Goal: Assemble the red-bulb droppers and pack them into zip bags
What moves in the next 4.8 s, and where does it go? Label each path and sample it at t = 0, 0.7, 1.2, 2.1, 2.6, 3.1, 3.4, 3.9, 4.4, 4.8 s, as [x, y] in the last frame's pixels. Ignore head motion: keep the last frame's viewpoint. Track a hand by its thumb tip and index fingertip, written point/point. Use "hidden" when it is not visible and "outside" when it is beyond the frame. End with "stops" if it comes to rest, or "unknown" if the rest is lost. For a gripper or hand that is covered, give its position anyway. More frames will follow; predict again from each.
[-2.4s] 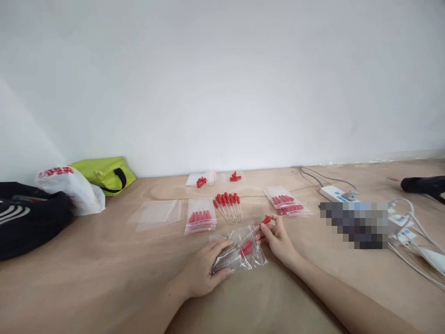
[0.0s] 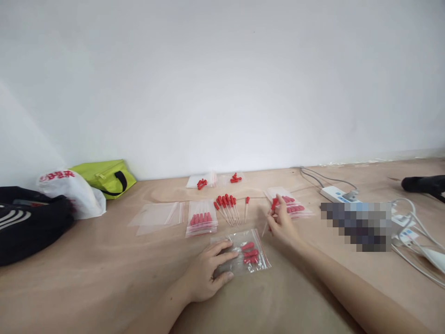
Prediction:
red-bulb dropper: [270, 214] [250, 241] [241, 245] hidden hidden hidden hidden hidden hidden hidden
red-bulb dropper: [247, 207] [247, 207] [247, 207] [270, 216] [269, 225] [256, 234] [248, 239] hidden hidden hidden
left hand: [229, 276]/[240, 256] [229, 274]/[236, 243] [229, 274]/[240, 250] [230, 275]/[236, 248] [229, 275]/[238, 253] [230, 275]/[240, 254] [229, 274]/[240, 253] [229, 275]/[239, 254] [229, 274]/[239, 251] [230, 274]/[240, 249]
right hand: [265, 214]/[272, 196] [257, 241]/[257, 237] [251, 236]/[251, 246] [269, 210]/[271, 200] [269, 221]/[276, 215] [263, 229]/[264, 225] [254, 237]/[255, 234] [252, 240]/[250, 250] [251, 239]/[253, 245] [251, 241]/[251, 250]

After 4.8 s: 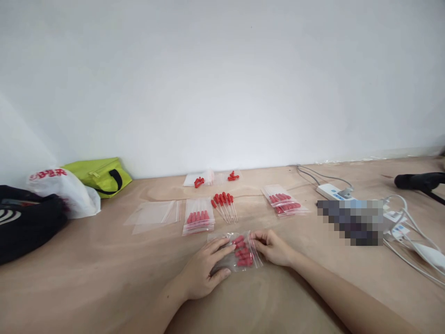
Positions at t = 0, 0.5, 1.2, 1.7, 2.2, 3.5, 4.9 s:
clear zip bag: [235, 250] [236, 251] [237, 257] [257, 214] [258, 205] stops
clear zip bag: [150, 213] [150, 213] [150, 213] [150, 213] [151, 214] [217, 260] [227, 254]
red-bulb dropper: hidden hidden hidden hidden hidden [257, 207] [263, 228]
left hand: [227, 271]/[237, 246] [226, 272]/[237, 247] [228, 273]/[242, 251] [198, 228]/[199, 216] [167, 219]/[160, 213] [226, 279]/[235, 254] [222, 272]/[233, 251]
right hand: [248, 238]/[248, 247] [251, 238]/[256, 233] [249, 241]/[256, 240] [274, 210]/[280, 216] unknown

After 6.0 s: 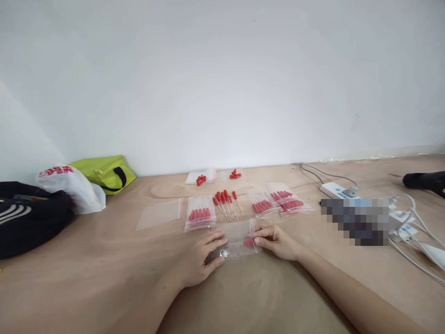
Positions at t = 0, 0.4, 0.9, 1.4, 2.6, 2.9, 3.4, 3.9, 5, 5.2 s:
red-bulb dropper: [236, 201] [236, 201] [237, 201] [271, 207] [237, 244] hidden hidden hidden hidden hidden
red-bulb dropper: hidden hidden hidden hidden [231, 205] [232, 205] [247, 197] [266, 219] [236, 240] hidden
left hand: [223, 259]/[230, 242] [221, 256]/[229, 250] [222, 256]/[219, 259] [223, 258]/[228, 249] stops
right hand: [254, 242]/[248, 247] [254, 242]/[253, 249] [240, 202]/[240, 196] [269, 202]/[277, 189] [254, 220]/[255, 225] [235, 208]/[234, 204] [245, 200]/[247, 190] [268, 215]/[274, 211] [243, 205]/[243, 199] [238, 202]/[238, 194]

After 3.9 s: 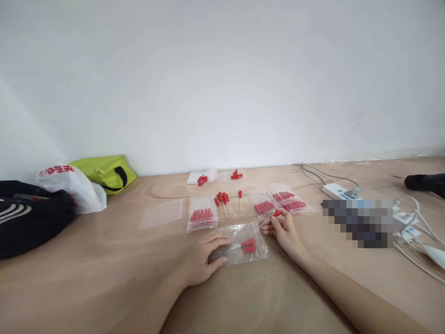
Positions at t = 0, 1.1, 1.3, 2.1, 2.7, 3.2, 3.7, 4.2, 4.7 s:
red-bulb dropper: [269, 220] [239, 241] hidden hidden hidden hidden hidden hidden hidden
red-bulb dropper: [240, 200] [240, 200] [240, 200] [267, 219] [240, 236] hidden hidden hidden hidden
red-bulb dropper: hidden hidden hidden hidden hidden hidden hidden [274, 215] [263, 219]
right hand: [271, 216]/[276, 212] [244, 206]/[244, 199] [240, 203]/[239, 195] [269, 213]/[275, 212] [249, 232]/[246, 230] [246, 210]/[243, 211] unknown

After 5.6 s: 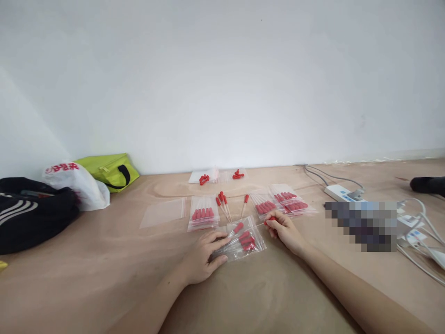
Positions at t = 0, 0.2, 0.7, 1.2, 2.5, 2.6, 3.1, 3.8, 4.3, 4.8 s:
clear zip bag: [240, 239] [240, 239] [240, 239] [240, 241] [265, 202] stops
clear zip bag: [164, 212] [164, 212] [164, 212] [164, 212] [165, 211] [165, 211] [162, 201] [222, 248] stops
red-bulb dropper: [262, 224] [261, 226] [252, 228] [240, 239] hidden hidden hidden hidden hidden hidden
red-bulb dropper: [245, 204] [245, 204] [245, 204] [245, 204] [245, 204] [245, 204] [242, 200] [267, 222] [258, 228] [245, 245]
left hand: [225, 258]/[235, 241] [225, 258]/[234, 241] [225, 257]/[235, 241] [226, 258]/[234, 242] [172, 218]/[169, 212] [170, 218]/[170, 214] [164, 211]/[165, 215] [238, 262]/[242, 242] [239, 262]/[243, 239] [240, 265]/[240, 239]
right hand: [267, 220]/[268, 220] [268, 220]/[270, 221] [254, 227]/[252, 219] [248, 229]/[254, 229] [280, 206]/[289, 205] [271, 210]/[276, 207] [243, 207]/[243, 198] [263, 221]/[272, 207] [260, 223]/[263, 219] [249, 251]/[253, 245]

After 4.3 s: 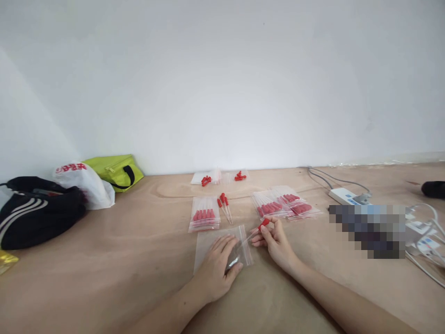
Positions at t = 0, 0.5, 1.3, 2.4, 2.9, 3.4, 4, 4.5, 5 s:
clear zip bag: [224, 250] [221, 249] [236, 244] hidden [239, 246] [239, 246] [239, 246] [239, 245] [241, 247]
red-bulb dropper: [257, 231] [244, 249] [245, 247] hidden [243, 253] stops
red-bulb dropper: hidden hidden hidden hidden [246, 206] [267, 214] [262, 231] [244, 249] [246, 249]
bunch of red-bulb droppers: [225, 206] [225, 206] [225, 206] hidden [238, 206] [242, 206] [242, 206] [242, 206] hidden
left hand: [240, 265]/[244, 241] [240, 267]/[240, 241] [226, 265]/[232, 248] unknown
right hand: [261, 226]/[265, 221] [249, 254]/[253, 248] [259, 241]/[257, 246] unknown

